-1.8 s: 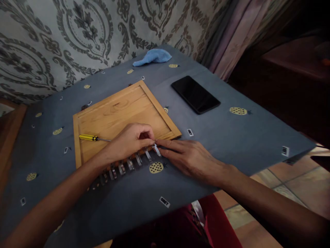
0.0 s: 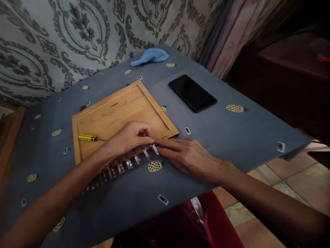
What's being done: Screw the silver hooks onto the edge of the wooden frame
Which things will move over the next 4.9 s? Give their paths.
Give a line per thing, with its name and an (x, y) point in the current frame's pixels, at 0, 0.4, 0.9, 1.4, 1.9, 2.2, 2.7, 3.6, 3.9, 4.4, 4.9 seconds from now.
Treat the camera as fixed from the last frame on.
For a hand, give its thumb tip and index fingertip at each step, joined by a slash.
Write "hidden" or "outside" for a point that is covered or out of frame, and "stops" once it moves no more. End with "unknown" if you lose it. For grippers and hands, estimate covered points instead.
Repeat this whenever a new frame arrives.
left hand: (155, 141)/(150, 141) (136, 133)/(135, 136) (150, 143)/(151, 142) (151, 140)/(151, 142) (112, 125)/(115, 124) (77, 130)/(87, 125) (83, 136)/(86, 129) (155, 155)/(149, 129) stops

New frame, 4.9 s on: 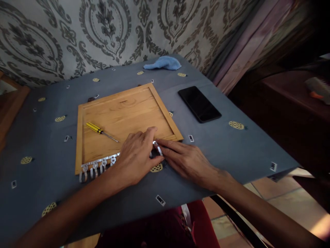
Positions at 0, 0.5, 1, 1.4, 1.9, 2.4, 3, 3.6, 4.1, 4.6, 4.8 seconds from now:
yellow-handled screwdriver: (101, 131) (101, 131) (101, 131) (101, 131) (99, 131) (102, 107) (152, 128) (158, 123) (161, 123) (160, 123) (163, 122)
left hand: (160, 155)/(157, 132) (161, 156)/(158, 134) (95, 115)/(92, 119) (101, 121)/(94, 125) (100, 120)/(96, 119) (105, 82)/(104, 68) (153, 118)/(161, 112) (158, 121)/(167, 115) (163, 124)/(167, 120) (160, 124)/(169, 111) (163, 125)/(167, 117)

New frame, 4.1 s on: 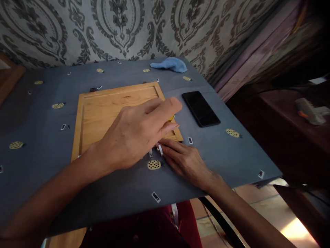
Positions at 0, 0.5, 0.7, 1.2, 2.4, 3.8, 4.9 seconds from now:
yellow-handled screwdriver: (170, 121) (170, 120) (172, 120) (178, 114) (177, 114) hidden (175, 114)
left hand: (173, 121)/(177, 118) (169, 121)/(180, 109) (172, 123)/(177, 115) (180, 119)/(183, 114) (174, 116)/(180, 117) (171, 116)/(180, 114) (174, 119)/(177, 115)

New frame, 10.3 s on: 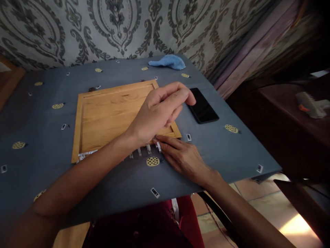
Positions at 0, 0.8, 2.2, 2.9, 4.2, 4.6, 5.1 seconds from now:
yellow-handled screwdriver: hidden hidden hidden (174, 108) (150, 120) (146, 123) (140, 127)
left hand: (194, 89)/(192, 107) (169, 111)/(169, 108) (159, 120)/(151, 127) (175, 109)/(183, 111) (152, 123)/(150, 121) (159, 141)/(156, 129) (158, 151)/(158, 124)

